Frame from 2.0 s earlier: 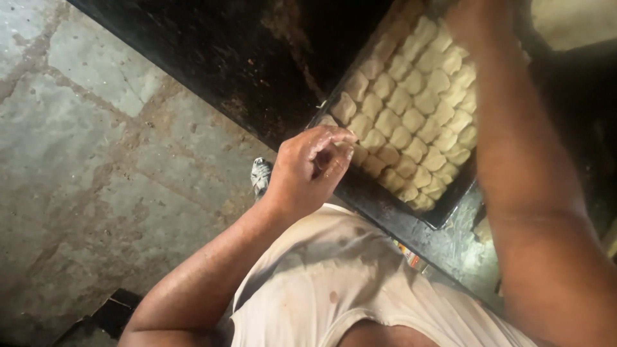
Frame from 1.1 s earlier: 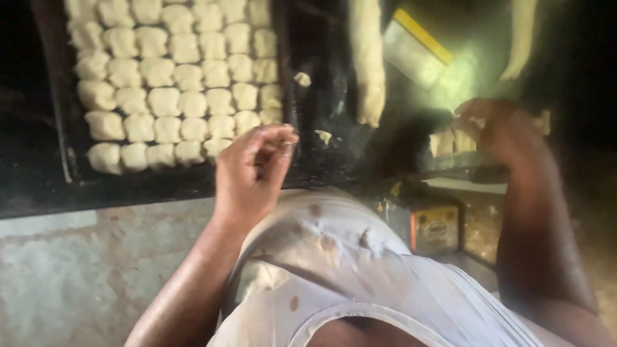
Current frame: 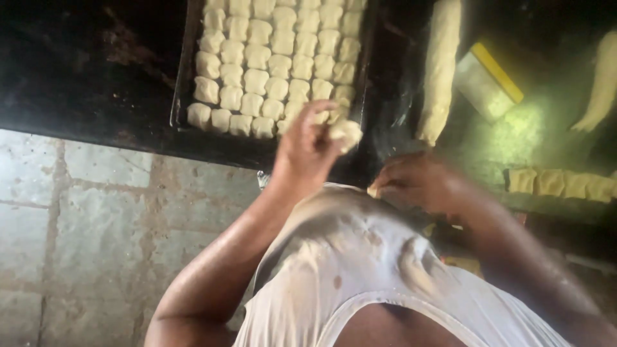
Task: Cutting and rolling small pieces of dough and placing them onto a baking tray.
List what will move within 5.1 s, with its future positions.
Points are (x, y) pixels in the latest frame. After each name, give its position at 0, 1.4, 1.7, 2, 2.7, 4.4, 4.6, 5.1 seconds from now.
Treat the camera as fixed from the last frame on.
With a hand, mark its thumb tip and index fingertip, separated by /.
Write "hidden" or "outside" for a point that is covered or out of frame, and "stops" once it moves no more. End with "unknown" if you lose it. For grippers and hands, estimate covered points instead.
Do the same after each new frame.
small dough piece: (344, 135) (406, 150) (382, 152) (383, 143) (374, 133) hidden hidden hidden
small dough piece: (522, 181) (522, 181) (522, 181) (522, 181) (522, 181) hidden hidden (480, 190)
left hand: (341, 136)/(334, 106) (423, 163)/(428, 155) (412, 154)/(415, 143) (408, 146)/(411, 135) (378, 145)/(386, 148) (233, 165)/(229, 155) (262, 153)/(261, 146) (371, 161)/(376, 148)
right hand: (386, 189)/(379, 180) (429, 179)/(441, 164) (481, 148)/(484, 146) (540, 120)/(541, 120) (394, 160)/(393, 145) unknown

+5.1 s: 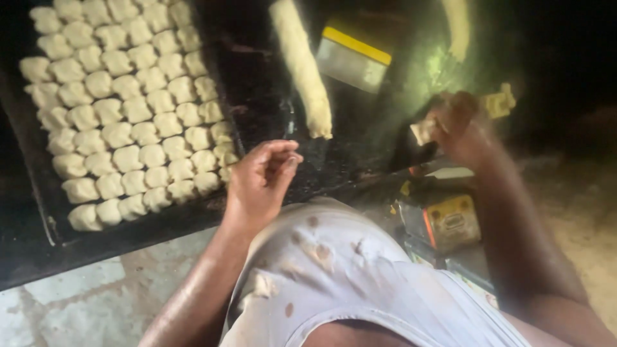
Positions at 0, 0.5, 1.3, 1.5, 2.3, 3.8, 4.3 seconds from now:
small dough piece: (424, 131) (314, 148) (297, 161) (286, 164) (308, 154) (212, 143) hidden
left hand: (291, 160)/(290, 146) (315, 151)/(317, 142) (315, 166)/(317, 156) (303, 165)/(305, 160) (314, 155)/(304, 140) (152, 207)/(144, 196) (136, 228)/(125, 217)
right hand: (440, 120)/(436, 113) (397, 113)/(395, 105) (320, 140)/(317, 125) (301, 150)/(297, 141) (330, 133)/(326, 125) (259, 123)/(244, 99) (125, 47)/(116, 30)

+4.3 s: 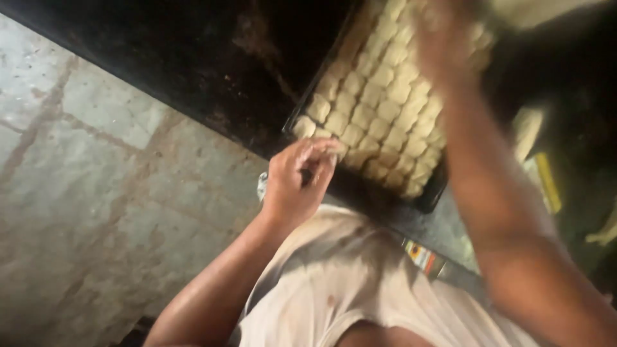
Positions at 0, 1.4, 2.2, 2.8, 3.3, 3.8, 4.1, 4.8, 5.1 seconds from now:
small dough piece: hidden (437, 210) (410, 179) (430, 190) (416, 174) (424, 175) (420, 176) (477, 149) (500, 138)
left hand: (327, 156)/(330, 142) (441, 204)/(449, 204) (405, 188)/(391, 186) (433, 205)/(427, 201) (427, 177)/(426, 164) (429, 182)/(430, 174) (424, 178)/(424, 166) (400, 129)/(415, 102) (422, 10)/outside
right hand: (413, 20)/(422, 6) (444, 230)/(466, 221) (452, 227)/(456, 211) (439, 191)/(450, 188) (417, 229)/(419, 225) (433, 212)/(455, 200) (437, 197)/(447, 191) (458, 147)/(467, 131) (502, 147)/(515, 127)

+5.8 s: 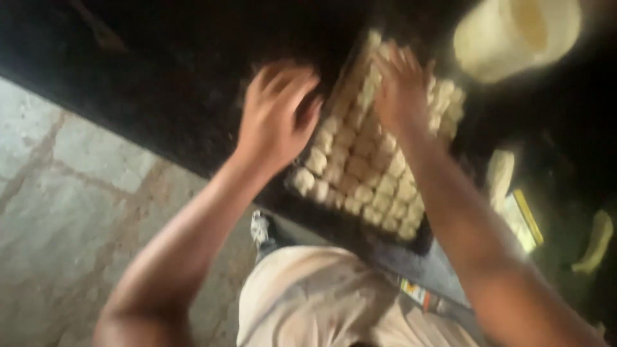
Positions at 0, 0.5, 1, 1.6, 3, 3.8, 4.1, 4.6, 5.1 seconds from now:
left hand: (314, 96)/(312, 76) (153, 161)/(154, 156) (166, 141)/(167, 135) (245, 183)/(240, 174) (251, 203)/(250, 198) (229, 212)/(228, 207) (228, 217)/(227, 211) (232, 214)/(233, 207) (231, 200)/(235, 193)
right hand: (391, 79)/(390, 51) outside unknown

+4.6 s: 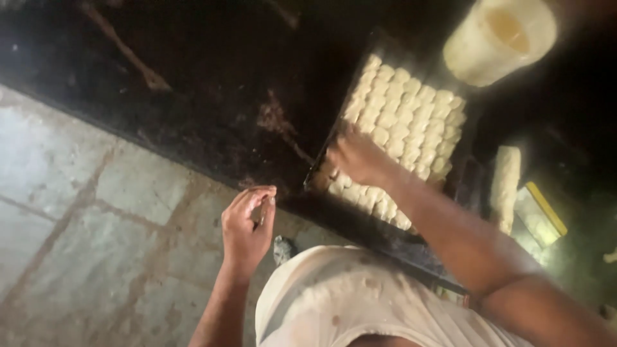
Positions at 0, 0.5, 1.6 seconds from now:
baking tray filled with dough rolls: (395, 143) (395, 143) (413, 165)
left hand: (270, 199)/(271, 193) (266, 188)/(269, 181) (337, 165)/(343, 160)
right hand: (333, 153)/(345, 120) (349, 89)/(362, 68) (425, 218)/(440, 201)

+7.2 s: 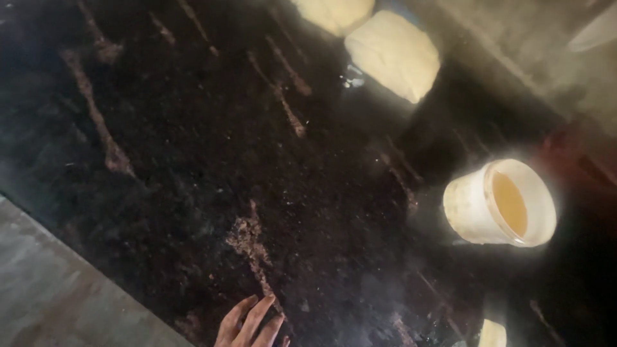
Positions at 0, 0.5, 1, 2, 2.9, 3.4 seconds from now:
empty black baking tray: hidden hidden hidden (349, 114) (284, 237) (318, 240)
left hand: (285, 339)/(280, 318) (287, 329)/(282, 309) (217, 284)/(211, 267) (218, 298)/(212, 289) (267, 296)/(268, 265) (279, 301)/(297, 273)

